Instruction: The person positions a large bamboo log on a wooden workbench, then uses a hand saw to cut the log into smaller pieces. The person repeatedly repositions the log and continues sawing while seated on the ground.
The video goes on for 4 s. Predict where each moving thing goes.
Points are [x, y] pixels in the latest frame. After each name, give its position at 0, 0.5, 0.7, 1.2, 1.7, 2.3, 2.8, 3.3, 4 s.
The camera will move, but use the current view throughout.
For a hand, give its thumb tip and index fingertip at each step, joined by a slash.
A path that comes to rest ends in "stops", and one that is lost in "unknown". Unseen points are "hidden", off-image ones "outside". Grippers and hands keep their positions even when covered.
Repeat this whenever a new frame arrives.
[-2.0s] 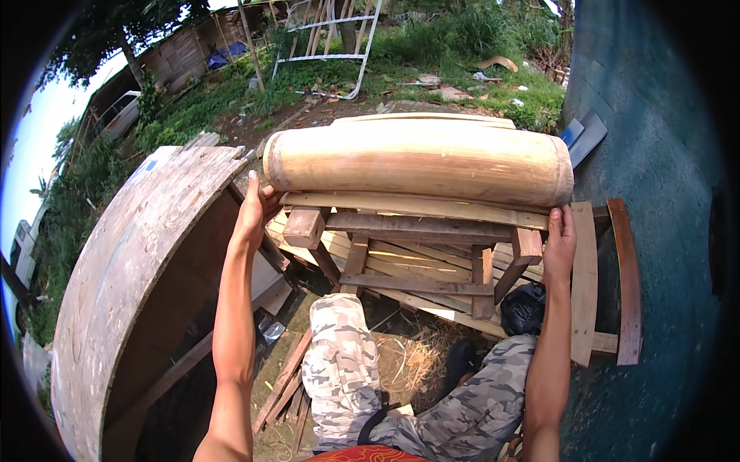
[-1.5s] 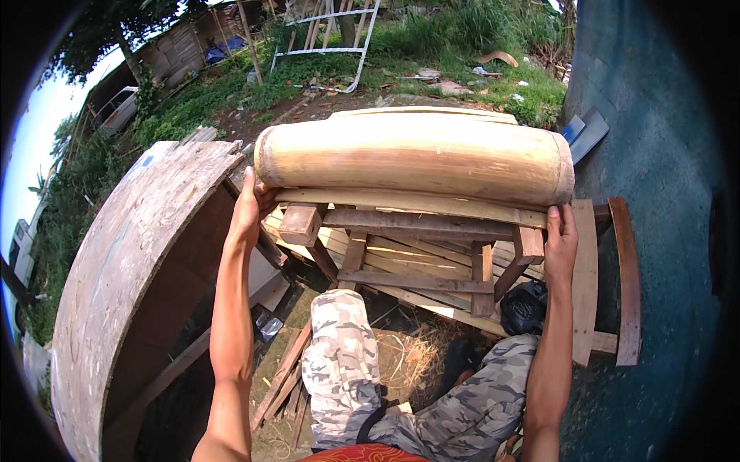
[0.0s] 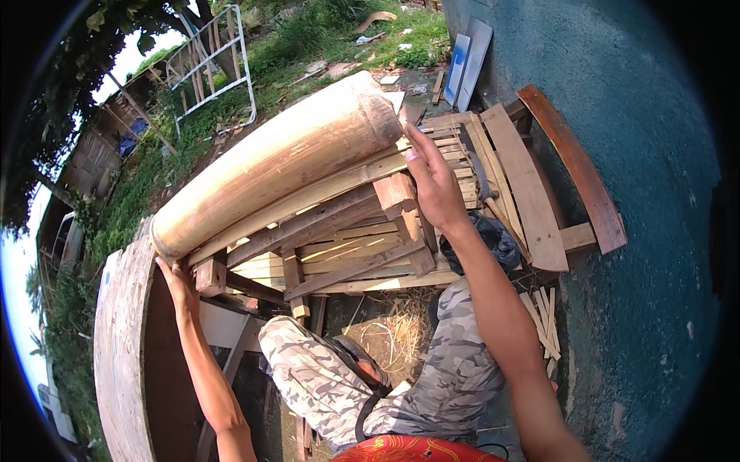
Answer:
left hand: [157, 258]/[182, 244] [166, 255]/[184, 244] [171, 256]/[189, 245] [170, 256]/[190, 245] [170, 259]/[189, 246] [169, 260]/[184, 246] [167, 253]/[188, 243] [164, 251]/[191, 240] [171, 253]/[196, 239]
right hand: [411, 151]/[408, 129] [421, 130]/[416, 117] [431, 131]/[432, 119] [446, 132]/[420, 123] [433, 139]/[417, 128] [431, 142]/[419, 125] [439, 132]/[423, 127] [443, 130]/[431, 122] [458, 130]/[444, 120]

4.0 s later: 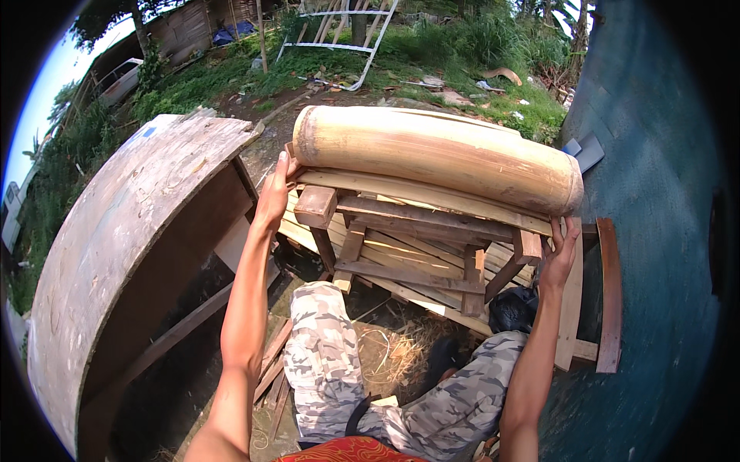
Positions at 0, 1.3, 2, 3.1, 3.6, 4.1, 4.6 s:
left hand: [281, 154]/[303, 159] [293, 166]/[304, 163] [286, 157]/[302, 159] [284, 155]/[304, 160] [290, 153]/[294, 152] [296, 134]/[288, 128] [297, 151]/[279, 142]
right hand: [580, 230]/[564, 213] [580, 219]/[573, 213] [557, 219]/[566, 211] [555, 218]/[559, 209] [553, 210]/[568, 190] [550, 201]/[565, 179] [566, 194]/[560, 190]

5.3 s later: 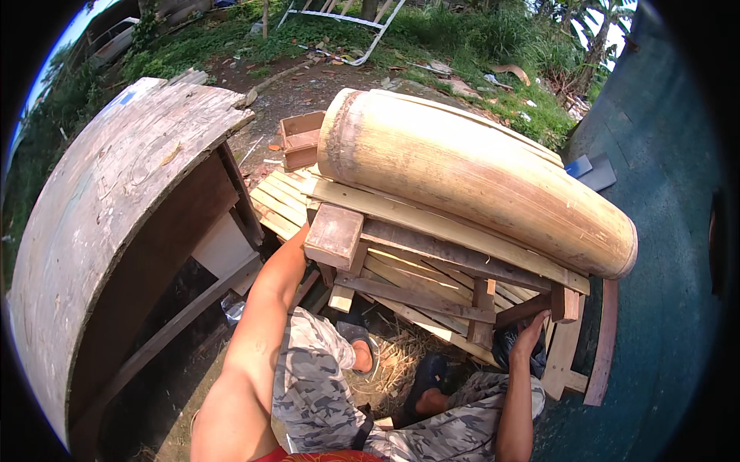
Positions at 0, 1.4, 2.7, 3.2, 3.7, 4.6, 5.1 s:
hand saw with wooden handle: hidden hidden [277, 244] [313, 324] [366, 298] [624, 231] [622, 225]
small wooden table with bamboo slat top: [445, 248] [452, 273] [450, 247] stops
left hand: [321, 195]/[311, 190] [348, 196]/[351, 191] [274, 282]/[286, 286] [326, 406]/[330, 392] [396, 424]/[399, 397] [279, 146]/[296, 150] [292, 155]/[310, 161]
right hand: [547, 313]/[541, 307] [531, 320]/[540, 321] [377, 360]/[383, 350] [347, 381]/[345, 372] [424, 424]/[420, 411] [590, 269]/[588, 265] [596, 269]/[594, 259]

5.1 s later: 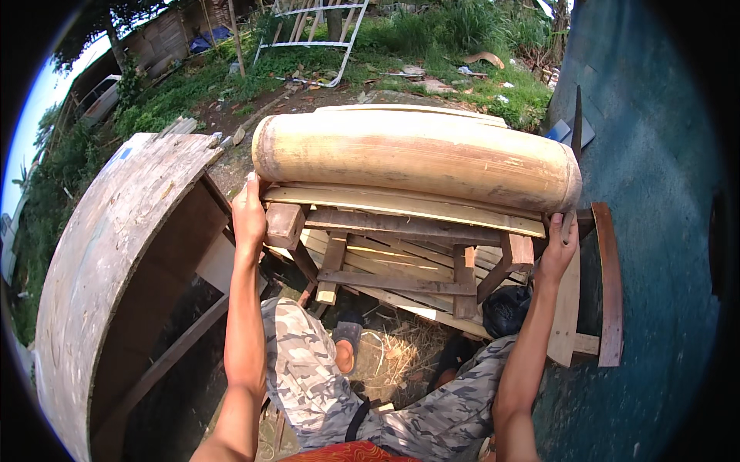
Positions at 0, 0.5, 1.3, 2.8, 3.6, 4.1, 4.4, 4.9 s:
hand saw with wooden handle: [576, 162] [570, 156] [567, 175] [567, 170] [574, 168] [573, 161] [571, 157] [569, 153]
left hand: [250, 174]/[269, 177] [244, 175]/[263, 173] [236, 173]/[251, 172] [237, 168]/[252, 171] [241, 184]/[256, 180] [250, 171]/[265, 168] stops

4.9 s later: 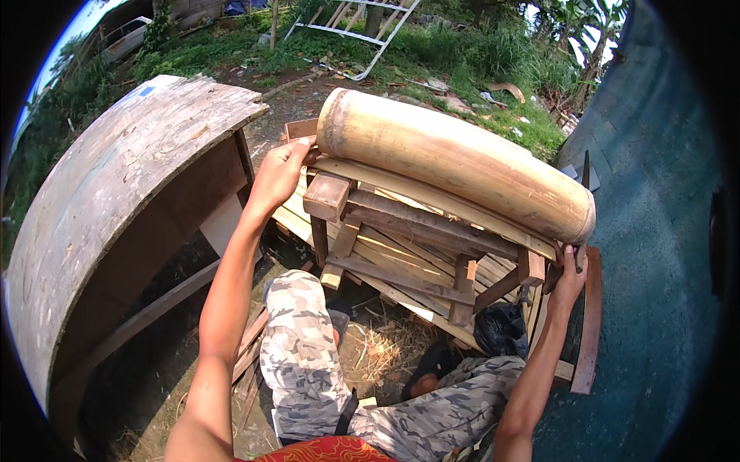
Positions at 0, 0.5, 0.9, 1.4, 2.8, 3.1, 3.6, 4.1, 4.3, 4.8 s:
large bamboo log: [460, 157] [460, 155] [465, 158] [465, 162] [519, 273] [513, 364] [448, 389] [458, 384] [461, 385] [443, 388]
hand saw with wooden handle: [585, 196] [583, 196] [582, 204] [587, 207] [632, 299] [629, 380] [567, 364] [561, 372] [564, 366] [549, 354]
small wooden table with bamboo slat top: [428, 225] [428, 225] [428, 225] [428, 225] [428, 225] [428, 225] [428, 225] [428, 225] [428, 225] [427, 200]
left hand: [306, 140]/[318, 140] [302, 138]/[314, 140] [308, 148]/[317, 149] [313, 145]/[308, 141] [363, 135]/[344, 147] [378, 267]/[366, 275] [381, 347]/[371, 357] [407, 307]/[402, 309] [379, 219]/[392, 208] [363, 174]/[397, 171]
right hand: [570, 245]/[575, 239] [570, 245]/[576, 239] [570, 243]/[572, 239] [575, 237]/[579, 235] [611, 323]/[614, 319] [602, 397]/[608, 396] [520, 403]/[533, 407] [494, 406]/[511, 410] [491, 405]/[510, 409] [487, 402]/[505, 404]

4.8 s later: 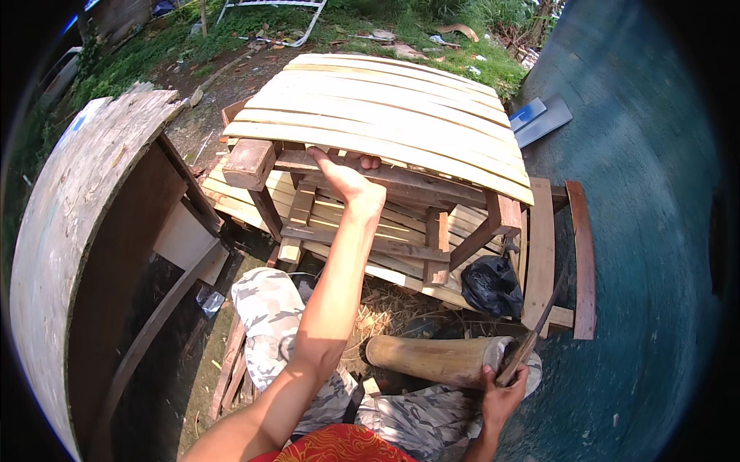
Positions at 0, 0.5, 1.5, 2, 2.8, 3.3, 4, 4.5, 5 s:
large bamboo log: [439, 360] [444, 356] [452, 348] [456, 340] [393, 243] [378, 231] [381, 228] [383, 228] [378, 224]
hand saw with wooden handle: [546, 310] [551, 316] [565, 323] [610, 310] [526, 216] [487, 210] [482, 219] [476, 226] [510, 245]
small wooden table with bamboo slat top: [382, 162] [338, 137] [331, 121] [333, 111] stops
left hand: [301, 149]/[340, 136] [249, 118]/[277, 109] [246, 119]/[274, 107] [267, 105]/[285, 106] [292, 220]/[274, 227] [287, 199]/[264, 202] [337, 230]/[308, 203] [402, 245]/[390, 208] [437, 226]/[423, 201]
right hand: [488, 368]/[507, 367] [488, 372]/[507, 371] [503, 367]/[523, 366] [548, 365]/[571, 363] [496, 239]/[503, 239] [470, 241]/[477, 240] [463, 245]/[472, 242] [463, 249]/[468, 245] [500, 271]/[497, 270]

